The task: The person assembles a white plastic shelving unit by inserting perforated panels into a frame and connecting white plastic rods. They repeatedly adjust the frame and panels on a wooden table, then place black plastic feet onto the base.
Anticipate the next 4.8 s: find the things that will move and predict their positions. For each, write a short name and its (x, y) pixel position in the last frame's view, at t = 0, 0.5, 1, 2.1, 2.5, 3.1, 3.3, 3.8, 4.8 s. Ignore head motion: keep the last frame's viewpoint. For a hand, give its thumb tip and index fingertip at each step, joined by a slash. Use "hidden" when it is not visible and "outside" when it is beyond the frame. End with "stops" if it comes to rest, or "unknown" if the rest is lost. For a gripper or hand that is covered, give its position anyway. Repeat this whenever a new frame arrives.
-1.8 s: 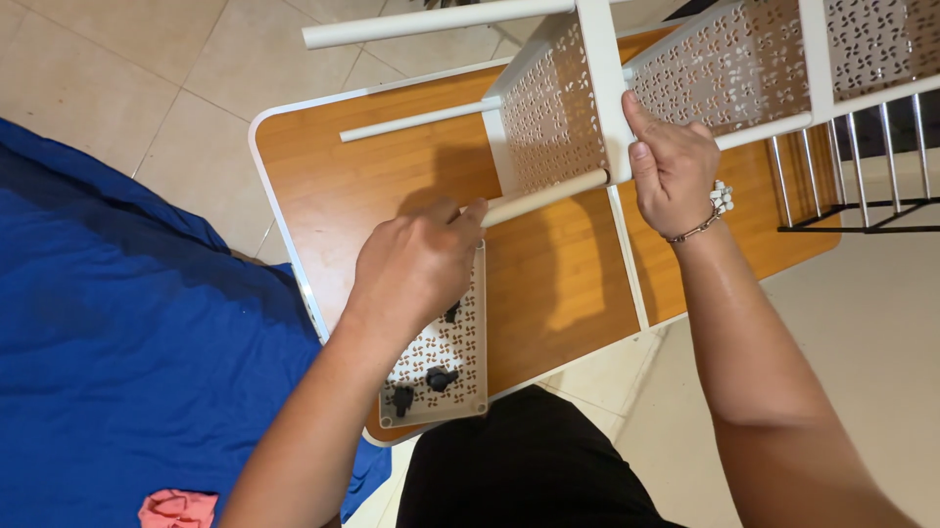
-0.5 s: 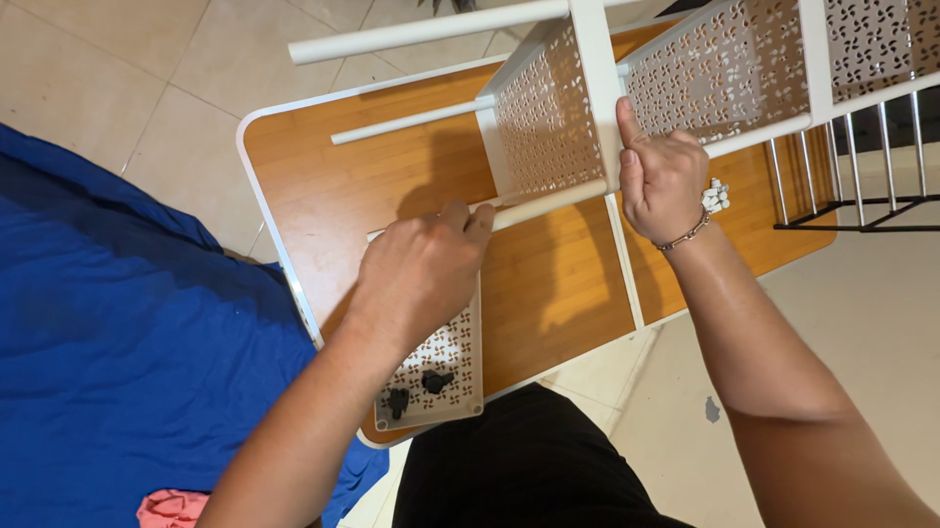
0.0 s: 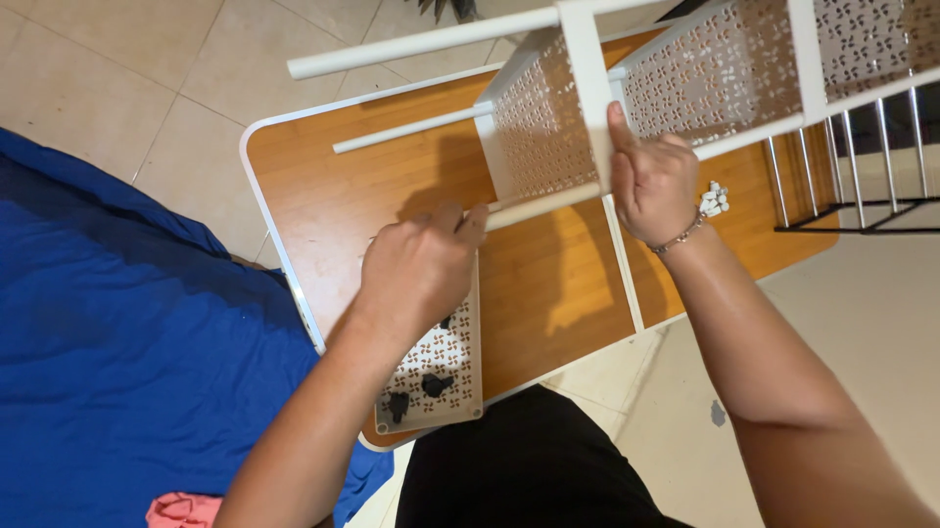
white plastic shelving frame: (683, 81) (655, 80) (658, 86) (640, 102) (615, 110) (624, 115) stops
white plastic rod: (502, 219) (470, 231) (481, 224) (471, 216) (444, 248) (486, 211) stops
white perforated tray panel: (432, 340) (432, 340) (430, 326) (423, 324) (413, 325) (426, 333) (436, 320) (431, 317) (426, 314)
black caster wheel: (445, 321) (445, 321) (445, 321) (445, 321) (445, 321) (445, 321) (413, 319) (549, 252) (585, 249)
black caster wheel: hidden (421, 293) (421, 293) (357, 316) (376, 313) (393, 286) stops
left hand: (457, 239)/(475, 207) (371, 312)/(343, 292) (377, 360)/(368, 329) (396, 332)/(379, 319) (407, 335)/(392, 321) (378, 336)/(377, 310) (380, 341)/(380, 312) (375, 339)/(372, 313) (373, 343)/(369, 312)
right hand: (620, 149)/(607, 104) (607, 159)/(596, 115) (612, 153)/(605, 114) (567, 189)/(607, 128) (527, 253)/(578, 207) (458, 324)/(451, 303) (433, 313)/(427, 296) (550, 260)/(553, 256) (435, 294)/(411, 278)

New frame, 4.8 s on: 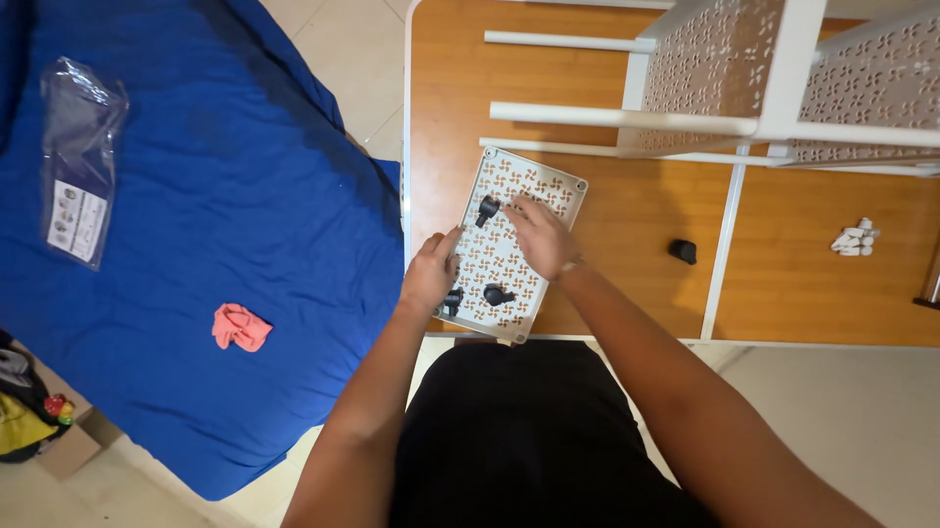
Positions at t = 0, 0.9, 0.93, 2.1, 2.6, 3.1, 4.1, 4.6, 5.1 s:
white perforated tray panel: (511, 243) (510, 243) (509, 242) (521, 224) (529, 223) (543, 236) (538, 244) (547, 236) (542, 237)
black caster wheel: (488, 210) (725, 223) (728, 225) (723, 215) stops
black caster wheel: (498, 295) (498, 295) (498, 295) (502, 281) (504, 278) (509, 271) (752, 202) (760, 206) (764, 210)
black caster wheel: (451, 301) (451, 301) (451, 301) (451, 301) (451, 301) (451, 301) (451, 301) (451, 301) (463, 262)
left hand: (453, 258)/(459, 228) (460, 259)/(464, 226) (460, 258)/(463, 225) (472, 295)/(472, 250) (476, 302)/(466, 246) (456, 258)/(482, 231) (464, 266)/(489, 233) (459, 253)/(490, 228) (452, 262)/(479, 222)
right hand: (523, 231)/(507, 208) (721, 232)/(736, 219) (724, 234)/(738, 222) (515, 297)/(511, 257) (510, 295)/(498, 262) (512, 289)/(500, 268) (734, 210)/(751, 188) (740, 215)/(755, 185) (483, 278)/(463, 262)

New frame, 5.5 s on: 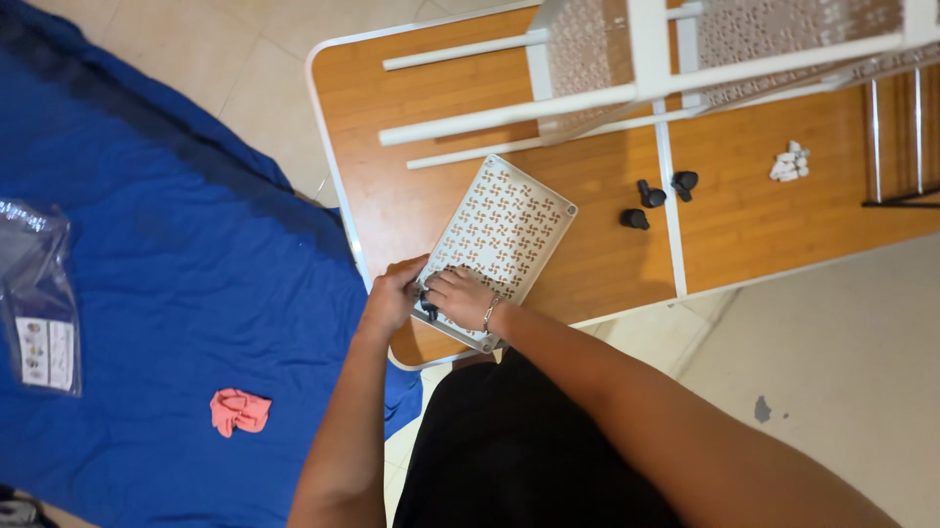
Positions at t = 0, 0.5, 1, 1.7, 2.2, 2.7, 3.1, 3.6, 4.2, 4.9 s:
white plastic shelving frame: (698, 59) (698, 59) (698, 59) (698, 59) (698, 59) (698, 59) (698, 59) (693, 7) (679, 10) (655, 29)
white plastic rod: (508, 114) (508, 114) (508, 114) (508, 114) (508, 114) (508, 114) (508, 114) (427, 121) (425, 130) (445, 159)
white perforated tray panel: (492, 249) (492, 251) (490, 253) (468, 253) (447, 248) (438, 243) (434, 253) (418, 283) (402, 288) (266, 269)
black caster wheel: (427, 305) (578, 206) (681, 228) (644, 215) stops
left hand: (412, 289)/(424, 257) (419, 280)/(429, 256) (419, 280)/(426, 257) (461, 322)/(455, 302) (443, 329)/(437, 324) (448, 325)/(441, 314) (431, 337)/(432, 328) (411, 360)/(420, 349) (393, 374)/(398, 359) (327, 350)/(320, 355)
right hand: (439, 306)/(432, 298) (576, 217)/(588, 198) (673, 232)/(687, 223) (660, 274)/(668, 257) (703, 238)/(717, 220) (722, 156)/(739, 130) (619, 106)/(634, 60) (520, 116)/(524, 52) (531, 109)/(528, 103) (546, 135)/(535, 124)

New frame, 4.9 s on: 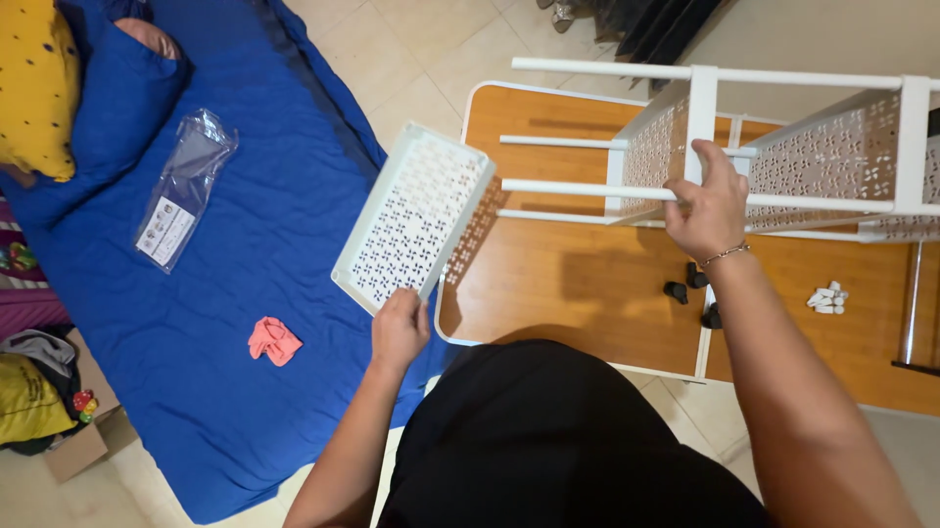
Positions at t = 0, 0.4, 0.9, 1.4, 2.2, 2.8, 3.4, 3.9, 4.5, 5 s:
white plastic shelving frame: (786, 158) (786, 151) (820, 143) (846, 133) (790, 155) (790, 155) (790, 155) (790, 155) (727, 154) (724, 159)
white plastic rod: (590, 189) (590, 211) (594, 213) (600, 200) (587, 208) (587, 208) (587, 208) (587, 208) (546, 226) (549, 232)
white perforated tray panel: (413, 220) (413, 157) (436, 162) (409, 160) (427, 170) (429, 228) (426, 224) (427, 188) (436, 176) (448, 185)
left hand: (424, 303)/(418, 304) (425, 252)/(419, 246) (439, 235)/(433, 232) (427, 236)/(422, 227) (443, 309)/(441, 282) (444, 355)/(442, 345) (446, 305)/(438, 284) (446, 242)/(440, 241) (457, 237)/(449, 232) (456, 261)/(448, 217)
right hand: (672, 203)/(667, 192) (672, 216)/(668, 201) (665, 221)/(670, 194) (658, 230)/(679, 180) (521, 165)/(536, 116) (435, 246)/(451, 132) (432, 227)/(427, 113) (569, 251)/(571, 227) (601, 292)/(599, 272) (480, 135)/(469, 99)

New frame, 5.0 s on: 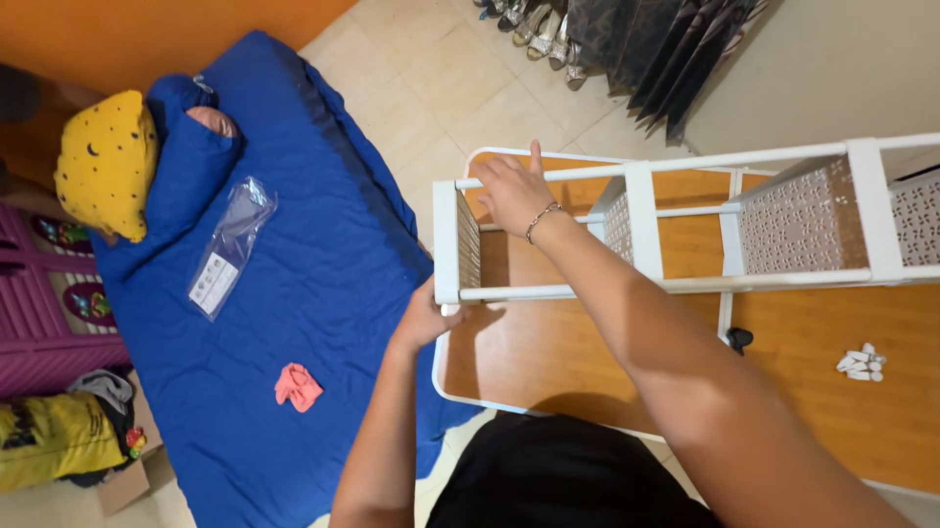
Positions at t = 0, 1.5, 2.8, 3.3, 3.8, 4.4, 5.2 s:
white plastic shelving frame: (712, 223) (709, 224) (705, 210) (690, 218) (695, 217) (699, 220) (684, 236)
white plastic rod: (546, 292) (567, 293) (563, 279) (559, 288) (563, 285) (561, 285) (586, 309)
left hand: (465, 316)/(457, 273) (456, 219)/(449, 189) (462, 277)/(463, 267) (458, 284)/(465, 273) (461, 283)/(469, 279) (470, 301)/(469, 284) (488, 322)/(484, 310)
right hand: (485, 201)/(474, 169) (493, 193)/(494, 190) (508, 296)/(504, 271) (509, 295)/(505, 283) (508, 292)/(509, 286) (514, 304)/(505, 279) (526, 309)/(521, 302)

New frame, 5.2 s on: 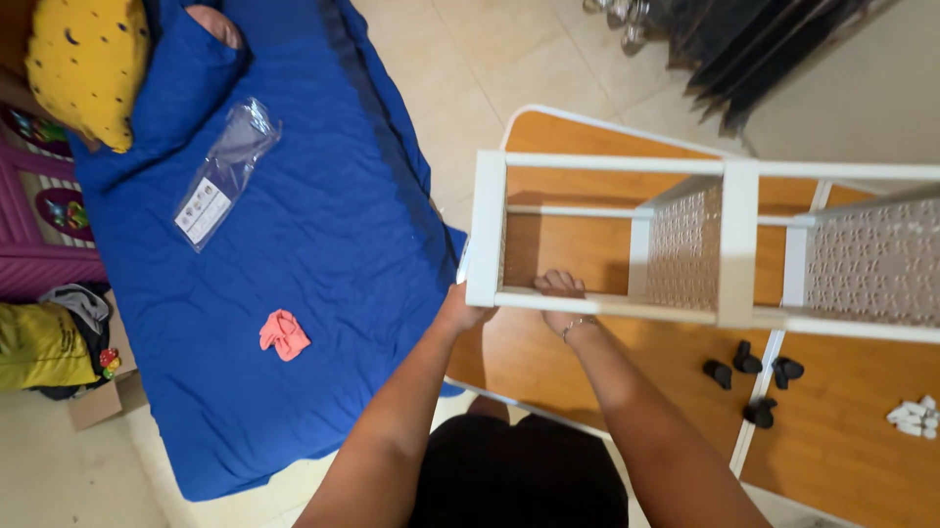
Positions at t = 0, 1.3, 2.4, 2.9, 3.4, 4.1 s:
white plastic shelving frame: (734, 246) (788, 269) (790, 246) (775, 217) (734, 214) (682, 200)
white plastic rod: (607, 308) (527, 309) (598, 125) (631, 75) (636, 89) hidden
white perforated tray panel: (488, 230) (450, 233) (513, 154) (524, 144) (517, 159) (499, 163)
left hand: (497, 302)/(494, 289) (494, 298)/(493, 292) (501, 240)/(487, 215) (507, 207)/(495, 176) (493, 210)/(490, 196) (462, 245)/(463, 230)
right hand: (540, 295)/(535, 286) (907, 394)/outside outside unknown

